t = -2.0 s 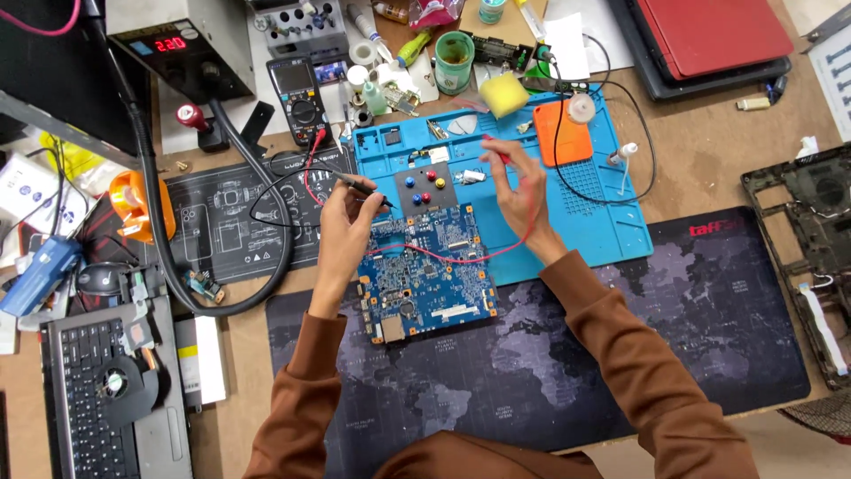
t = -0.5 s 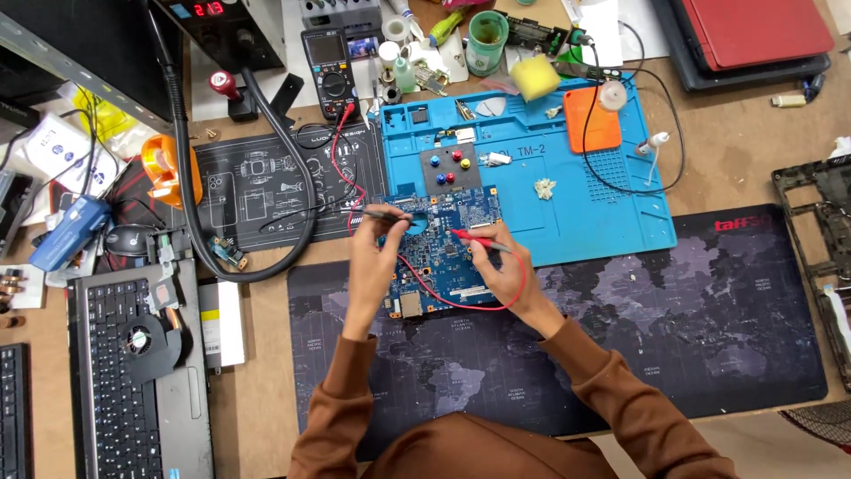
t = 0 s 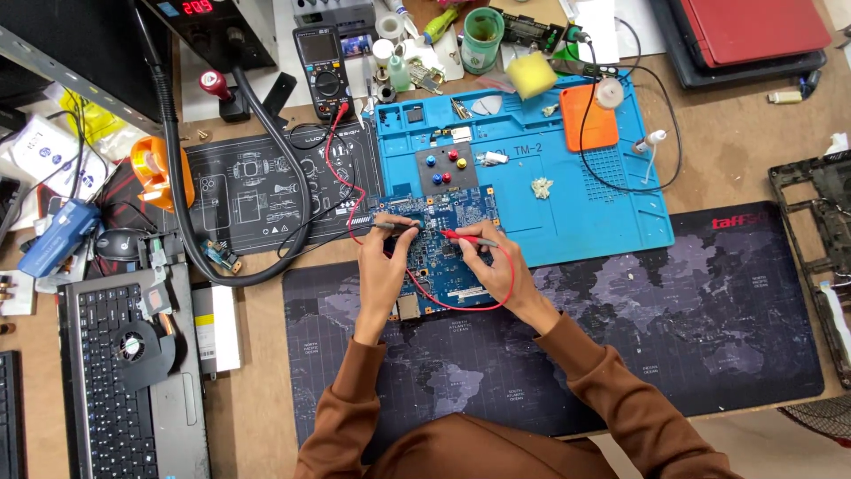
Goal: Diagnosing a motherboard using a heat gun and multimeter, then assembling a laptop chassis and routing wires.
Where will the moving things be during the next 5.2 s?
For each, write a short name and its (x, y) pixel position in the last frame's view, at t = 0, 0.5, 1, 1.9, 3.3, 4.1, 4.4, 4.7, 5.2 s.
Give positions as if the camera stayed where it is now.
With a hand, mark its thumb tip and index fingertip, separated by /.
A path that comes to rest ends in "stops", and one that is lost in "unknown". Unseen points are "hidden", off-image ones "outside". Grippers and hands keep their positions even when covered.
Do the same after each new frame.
red multimeter probe: (468, 238) (468, 240) (386, 221) (370, 103) (363, 86) (363, 144) stops
black multimeter probe: (394, 226) (396, 228) (381, 209) (361, 103) (363, 95) (353, 142) stops
purple toothbrush: hidden hidden hidden hidden hidden hidden hidden outside (471, 61)
left hand: (414, 228)/(413, 225) (416, 229)/(417, 226) (390, 255)/(393, 257) (265, 134)/(289, 129) (264, 67)/(271, 40) (304, 92)/(301, 73) (298, 90)/(300, 75) (298, 88)/(300, 73) (327, 165)/(330, 147)
right hand: (460, 242)/(456, 233) (460, 237)/(454, 239) (381, 222)/(388, 224) (390, 142)/(370, 104) (382, 117)/(359, 79) (349, 75)/(350, 59) outside outside (483, 41)/(482, 28)

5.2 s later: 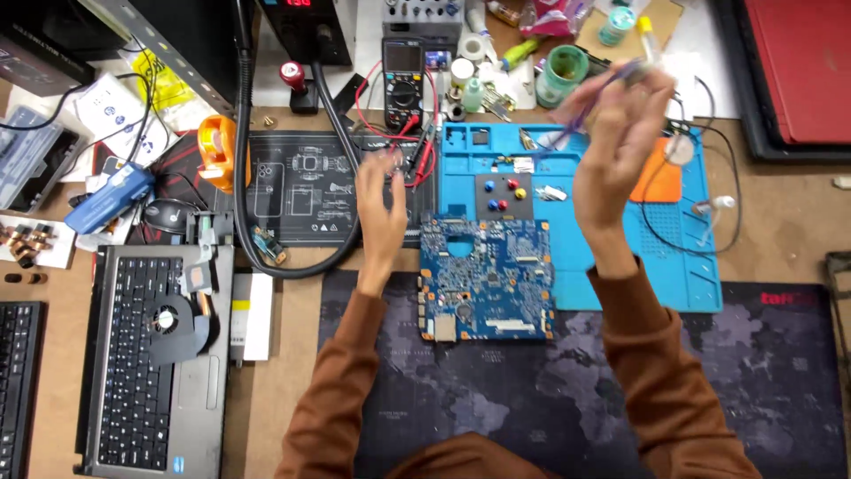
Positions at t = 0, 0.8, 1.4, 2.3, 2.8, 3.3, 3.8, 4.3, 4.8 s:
purple toothbrush: (588, 106) (498, 306) (512, 274) (571, 263) (483, 256) (468, 225) (459, 299) (490, 328) (566, 280)
left hand: (397, 175)/(401, 157) (427, 231)/(423, 212) (426, 231)/(425, 212) (426, 229)/(423, 212) (412, 232)/(420, 219) (403, 233)/(419, 218) (412, 229)/(420, 216) (422, 230)/(421, 214) (426, 229)/(424, 214)
right hand: (606, 90)/(608, 77) (510, 328)/(496, 313) (519, 286)/(505, 281) (585, 261)/(580, 256) (502, 259)/(495, 254) (482, 235)/(477, 234) (475, 293)/(461, 290) (509, 329)/(501, 323) (580, 300)/(577, 292)

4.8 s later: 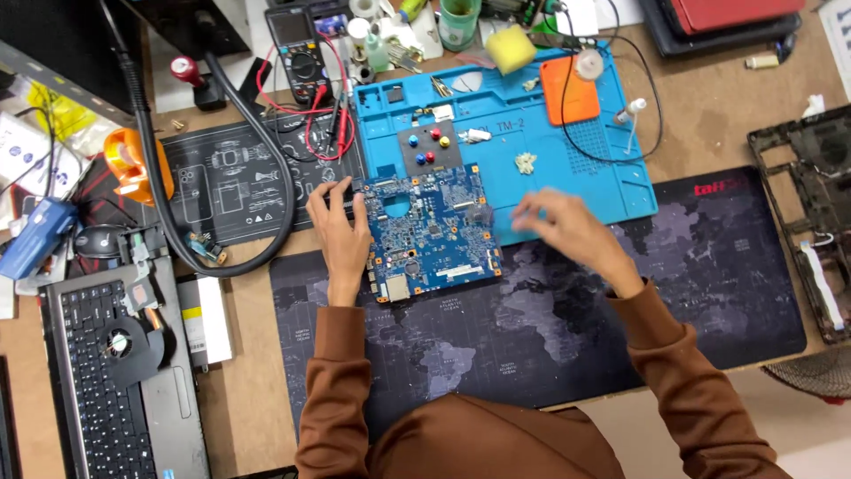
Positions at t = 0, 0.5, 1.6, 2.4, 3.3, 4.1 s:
blue laptop motherboard: (429, 233) (429, 233) (427, 235) (325, 239) (154, 435) outside
purple toothbrush: (503, 217) (491, 275) (559, 200) stops
left hand: (356, 197)/(351, 183) (356, 197)/(352, 183) (354, 202)/(352, 209) (236, 283)/(224, 261) outside outside
right hand: (516, 232)/(513, 226) (512, 262)/(514, 258) (487, 214)/(484, 207) (418, 219)/(397, 177) (105, 358)/(99, 348) outside

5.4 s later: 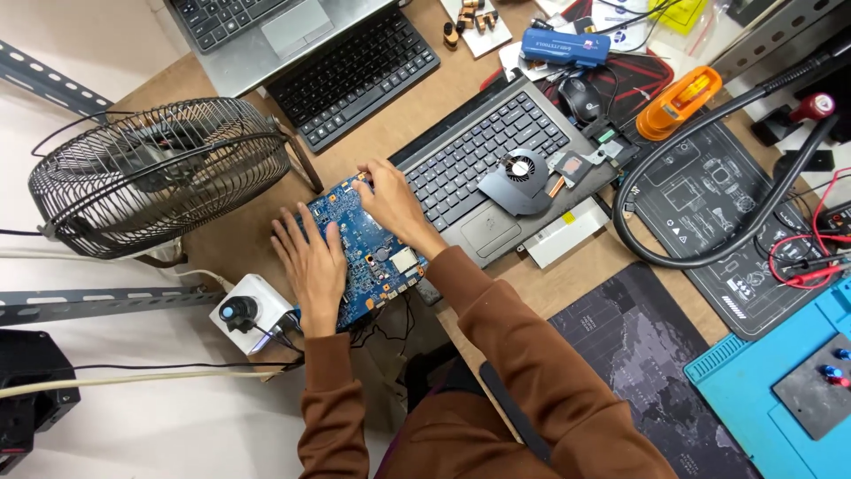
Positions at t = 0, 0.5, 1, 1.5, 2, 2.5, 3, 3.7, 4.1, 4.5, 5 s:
blue laptop motherboard: (354, 253) (360, 247) (371, 252) (371, 252) (371, 252) hidden hidden hidden hidden hidden hidden
dark plate with colored knobs: (816, 386) (816, 386) (816, 386) (816, 386) (816, 386) (843, 390) stops
small crumpled tissue wad: outside outside outside outside outside (840, 422) outside stops
left hand: (333, 223)/(300, 205) (334, 225)/(300, 205) (461, 251)/(495, 220) (695, 367)/(724, 366) (817, 412)/(837, 403) outside (838, 408)/outside outside outside stops
right hand: (352, 185)/(357, 170) (380, 201)/(378, 175) (560, 258)/(557, 241) (842, 446)/(836, 434) outside outside outside outside outside outside outside

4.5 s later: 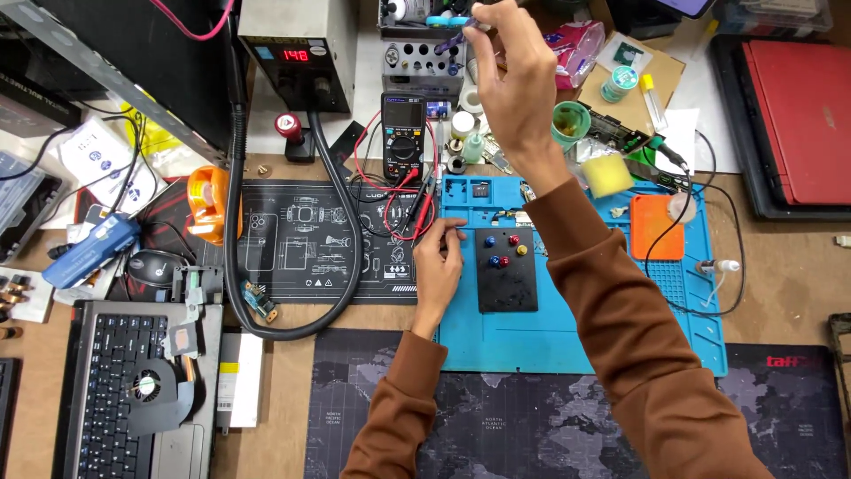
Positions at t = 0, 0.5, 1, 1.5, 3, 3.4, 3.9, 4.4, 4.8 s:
purple toothbrush: (455, 40) (432, 46) (443, 58) (443, 58) hidden hidden hidden hidden hidden
dark plate with colored knobs: (505, 269) (505, 269) (505, 269) (505, 273) (517, 187) (519, 184) (530, 189) stops
left hand: (452, 230)/(466, 226) (452, 231)/(466, 225) (450, 236)/(465, 231) (499, 290)/(498, 262) (469, 192)/(472, 180) (470, 206)/(478, 194) (506, 278)/(509, 257) (505, 282)/(510, 260) (590, 297)/(600, 285)
right hand: (468, 30)/(472, 22) (427, 41)/(437, 49) (533, 175)/(524, 166) (507, 294)/(523, 265) (525, 223)/(524, 181) (523, 221)/(517, 170) (517, 298)/(521, 270) (525, 302)/(524, 290) (632, 353)/(625, 344)

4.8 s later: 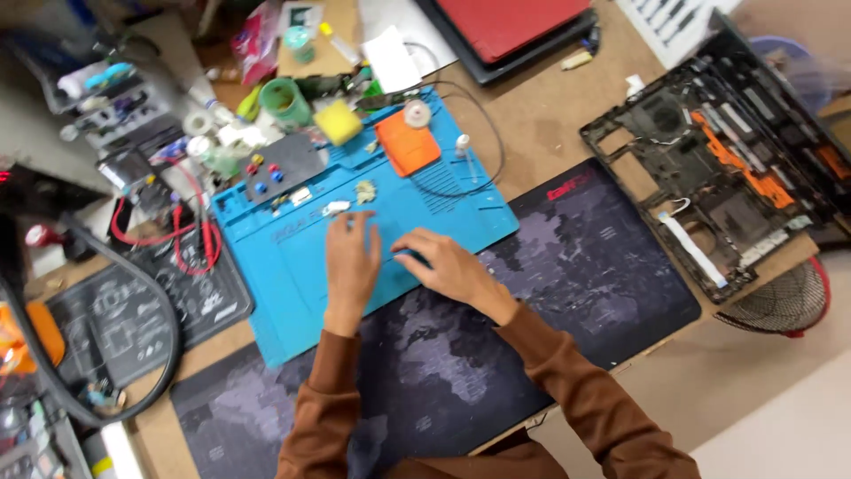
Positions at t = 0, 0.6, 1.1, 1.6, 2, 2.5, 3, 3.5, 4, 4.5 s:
black laptop chassis with screen: (718, 166) (718, 166) (710, 185) (717, 191) (589, 189) (437, 242) (414, 291) (388, 282) (390, 268) (375, 261)
left hand: (374, 232)/(375, 218) (612, 193)/(605, 185) (638, 191)/(614, 186) (605, 207)/(602, 207) (456, 251)/(485, 224) (382, 333)/(366, 348) (275, 374)/(263, 346) (224, 405)/(197, 377) (222, 384)/(207, 365) (228, 416)/(215, 404)
right hand: (401, 259)/(395, 255) (789, 150)/(819, 136) (833, 139)/(835, 132) outside (748, 160)/(749, 151) (411, 234)/(405, 224) (300, 284)/(292, 277) (266, 247)/(253, 230) (428, 202)/(422, 184) (411, 222)/(412, 205)

